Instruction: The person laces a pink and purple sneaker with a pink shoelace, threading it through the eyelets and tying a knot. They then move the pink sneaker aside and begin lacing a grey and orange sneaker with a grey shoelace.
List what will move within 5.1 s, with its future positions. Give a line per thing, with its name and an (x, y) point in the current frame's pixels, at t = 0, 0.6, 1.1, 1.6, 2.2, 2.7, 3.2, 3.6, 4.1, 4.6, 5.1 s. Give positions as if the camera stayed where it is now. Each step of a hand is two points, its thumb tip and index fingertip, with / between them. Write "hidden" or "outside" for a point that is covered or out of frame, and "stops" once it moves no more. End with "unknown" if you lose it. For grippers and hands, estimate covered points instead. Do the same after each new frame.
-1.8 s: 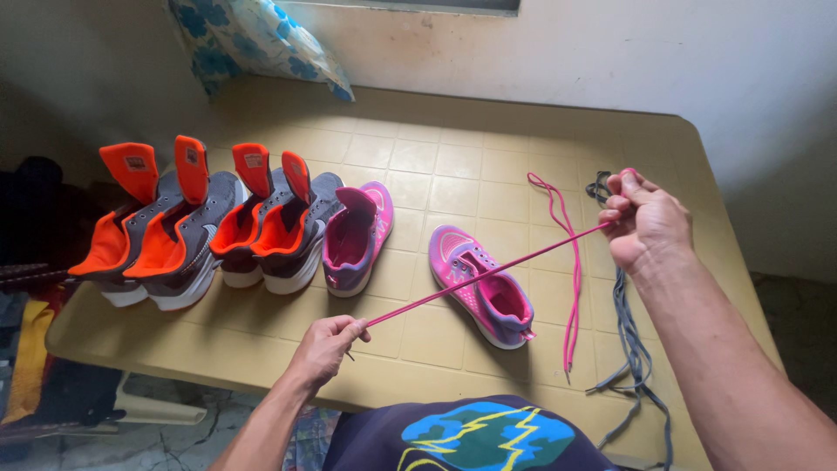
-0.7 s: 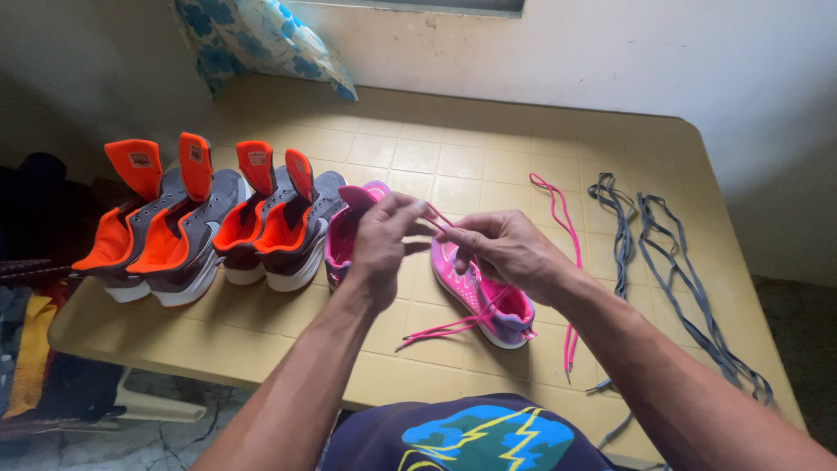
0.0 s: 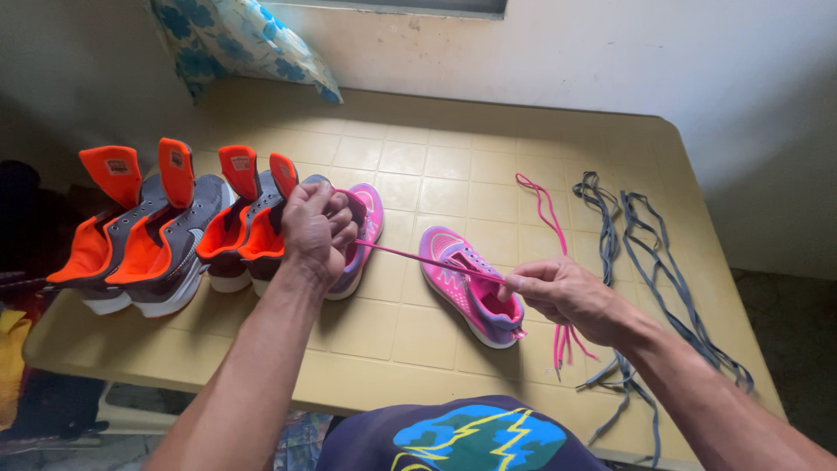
pink shoelace: (438, 263) (436, 252) (434, 213) (461, 203) (521, 224) (564, 225) (580, 222) (574, 218) (575, 234) stops
left hand: (322, 182)/(324, 189) (275, 168)/(275, 173) (314, 148)/(313, 152) (358, 127)/(360, 132) (450, 138)/(450, 144) (512, 134)/(510, 136) (514, 162)/(510, 160) (458, 181)/(456, 181) (430, 210)/(426, 208) (400, 256)/(397, 252) (380, 274)/(374, 262)
right hand: (510, 281)/(501, 300) (548, 289)/(541, 307) (555, 268)/(545, 278) (564, 267)/(559, 275) (583, 310)/(576, 320) (593, 313)/(588, 322) (597, 303)/(596, 310) (590, 301)/(599, 301) (587, 306)/(588, 291) (580, 326)/(589, 301) (558, 302)/(568, 289)

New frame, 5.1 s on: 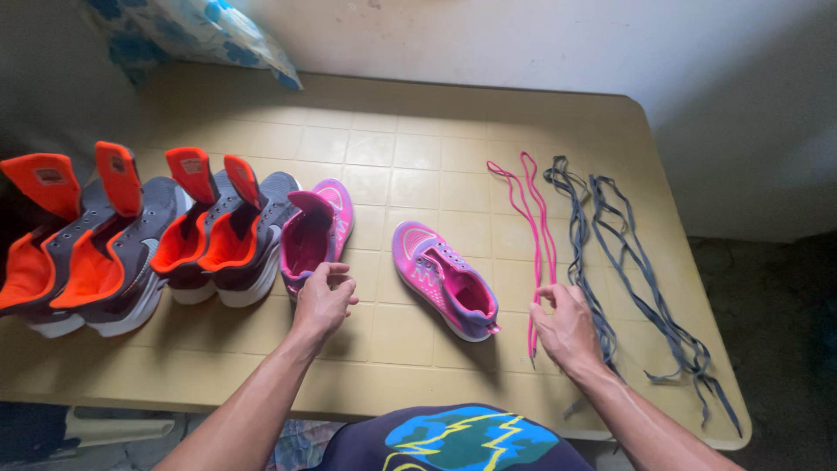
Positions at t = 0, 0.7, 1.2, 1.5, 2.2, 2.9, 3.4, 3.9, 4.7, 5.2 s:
pink and purple sneaker: (445, 280) (433, 302) (434, 304) (435, 310) (429, 317) (429, 307) (412, 289) (399, 293) (396, 289) (393, 286)
left hand: (350, 283)/(344, 269) (373, 300)/(361, 281) (429, 309)/(420, 291) (405, 309)/(404, 300) (419, 267)/(420, 268) (407, 306)/(403, 306) (389, 283)/(389, 284) (387, 303)/(373, 298) (369, 310)/(363, 302) (369, 312)/(359, 302)
right hand: (532, 304)/(542, 291) (445, 333)/(438, 285) (439, 306)/(445, 293) (463, 259)/(470, 265) (439, 284)/(445, 270) (468, 253)/(451, 244) (463, 232)/(454, 231) (427, 270)/(433, 269) (417, 311)/(415, 306) (403, 308)/(408, 311)

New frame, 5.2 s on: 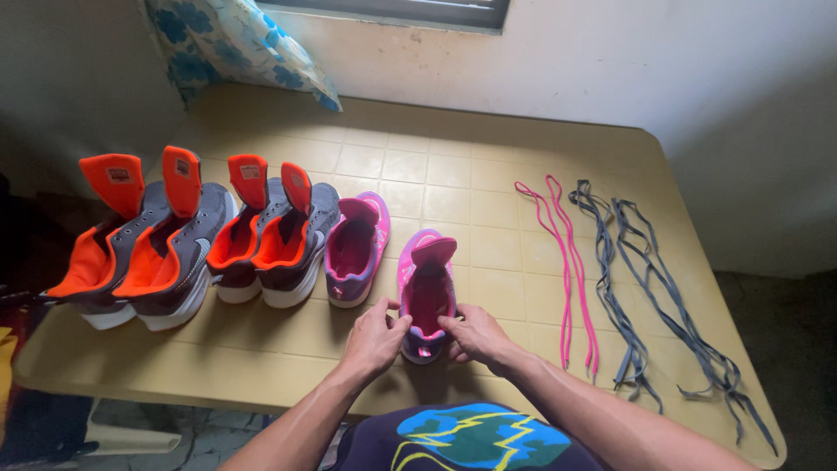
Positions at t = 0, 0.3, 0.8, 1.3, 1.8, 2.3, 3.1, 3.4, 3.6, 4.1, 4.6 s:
pink and purple sneaker: (426, 296) (432, 294) (430, 292) (431, 278) (367, 219) (304, 223) (368, 229) (367, 238) (363, 239) (358, 227) (359, 228)
pink and purple sneaker: (356, 249) (356, 249) (356, 249) (356, 249) (359, 247) (363, 246) (419, 243) (413, 243) (403, 243) stops
left hand: (409, 318)/(397, 309) (391, 316)/(379, 300) (378, 321)/(364, 302) (363, 293)/(350, 294) (347, 251)/(342, 236) (281, 257)/(278, 237) (342, 256)/(340, 242) (345, 255)/(343, 248) (345, 253)/(338, 248) (360, 268)/(349, 240) (358, 271)/(345, 246)
right hand: (440, 316)/(441, 320) (444, 313)/(449, 322) (454, 317)/(446, 311) (453, 304)/(441, 305) (395, 241)/(384, 255) (361, 250)/(373, 255) (440, 254)/(438, 252) (435, 255)/(431, 251) (421, 259)/(419, 253) (414, 223)/(414, 212) (414, 207)/(437, 191)

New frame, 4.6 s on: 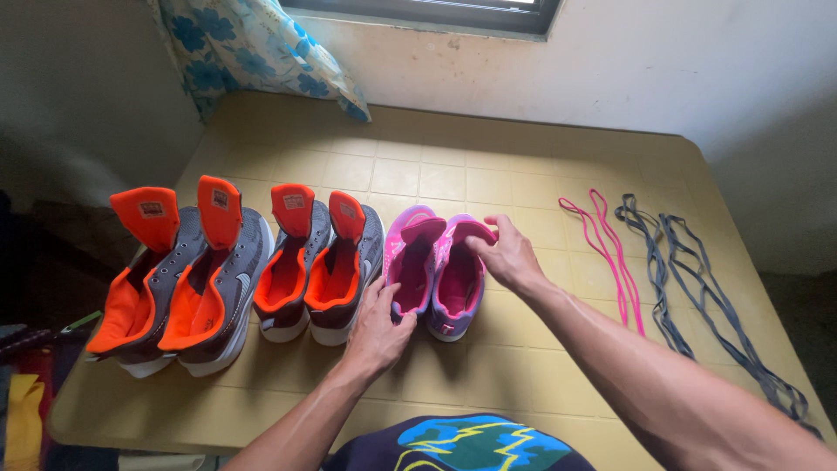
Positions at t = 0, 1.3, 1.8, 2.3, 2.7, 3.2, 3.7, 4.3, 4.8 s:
pink and purple sneaker: (411, 264) (412, 249) (405, 244) (408, 250) (397, 242) (397, 228) (392, 210) stops
pink and purple sneaker: (458, 276) (456, 251) (450, 246) (452, 252) (442, 245) (443, 233) (436, 216) (439, 209) (439, 209)
large grey and orange sneaker: (136, 290) (136, 290) (136, 290) (136, 290) (136, 290) (136, 290) (136, 290) (136, 290) (135, 271)
small grey and orange sneaker: (288, 268) (288, 268) (288, 268) (291, 247) (285, 238) (292, 208) stops
small grey and orange sneaker: (340, 270) (340, 270) (340, 270) (347, 256) (339, 242) (342, 217) (341, 204) stops
left hand: (414, 312)/(395, 283) (415, 291)/(396, 258) (411, 284)/(389, 251) (347, 309)/(315, 275) (337, 289)/(325, 273) (336, 255)/(323, 248) (343, 244)/(328, 237) (300, 256)/(277, 229) (206, 290)/(149, 264)
right hand: (469, 240)/(490, 220) (465, 278)/(475, 247) (454, 277)/(465, 243) (456, 283)/(461, 248) (443, 277)/(448, 245) (450, 266)/(452, 227) (442, 250)/(445, 211) (444, 245)/(475, 229) (410, 275)/(419, 259)

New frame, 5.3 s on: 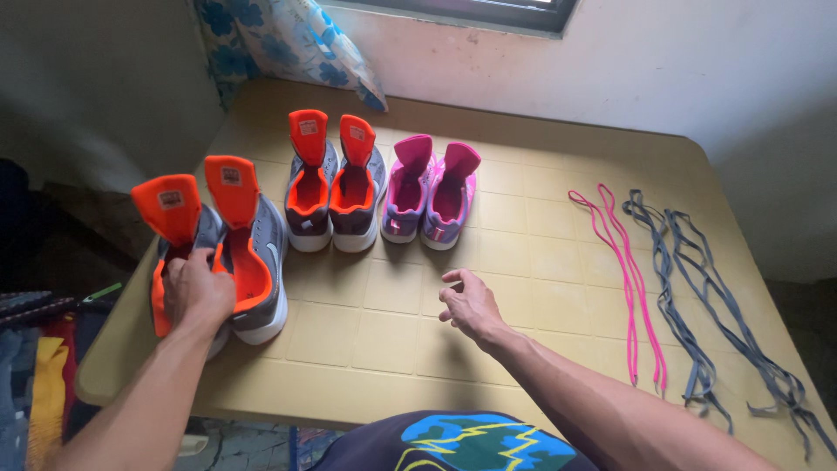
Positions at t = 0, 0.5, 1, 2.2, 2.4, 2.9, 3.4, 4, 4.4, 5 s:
large grey and orange sneaker: (177, 262) (210, 295) (324, 321) (533, 314) (536, 311) (522, 289) (505, 289) stops
large grey and orange sneaker: (251, 259) (282, 271) (382, 294) (565, 336) (564, 332) (563, 315) (557, 323) (548, 322) (553, 328) (556, 322)
left hand: (219, 274)/(207, 249) (258, 290)/(241, 275) (364, 322)/(342, 303) (553, 349)/(544, 317) (554, 346)/(545, 312) (547, 323)/(537, 294) (538, 326)/(526, 297) (533, 324)/(538, 284) (539, 331)/(536, 301) (538, 321)/(531, 302)
right hand: (445, 293)/(446, 280) (484, 289)/(479, 279) (510, 300)/(500, 298) (570, 327)/(581, 301) (571, 323)/(580, 301) (582, 250)/(584, 235) (556, 294)/(570, 270) (576, 311)/(587, 272) (579, 310)/(566, 281) (589, 313)/(559, 291)

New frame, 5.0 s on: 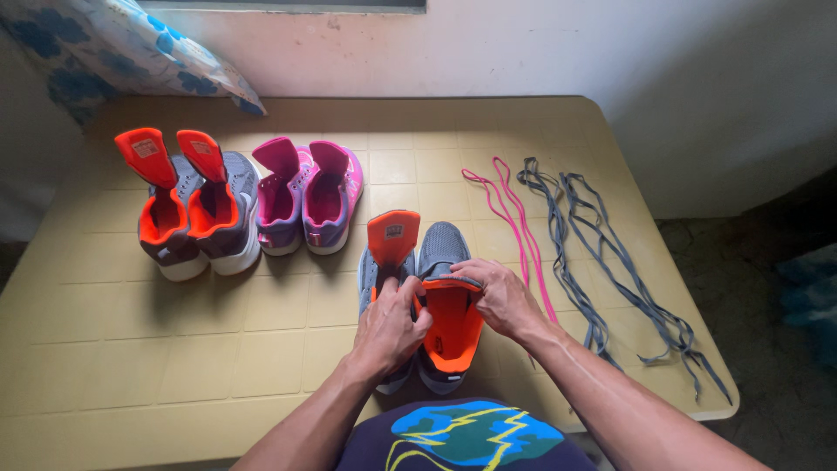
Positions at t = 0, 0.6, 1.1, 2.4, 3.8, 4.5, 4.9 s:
large grey and orange sneaker: (386, 288) (387, 284) (387, 285) (387, 285) (385, 317) stops
left hand: (425, 311)/(419, 292) (417, 304)/(415, 284) (433, 321)/(426, 273) (451, 333)/(457, 313) (354, 306)/(354, 299) (351, 298)/(354, 297) (350, 297)/(358, 284)
right hand: (480, 294)/(448, 276) (480, 301)/(460, 288) (474, 324)/(470, 263) (487, 331)/(470, 282) (406, 294)/(410, 280) (400, 297)/(401, 282) (397, 300)/(378, 282)

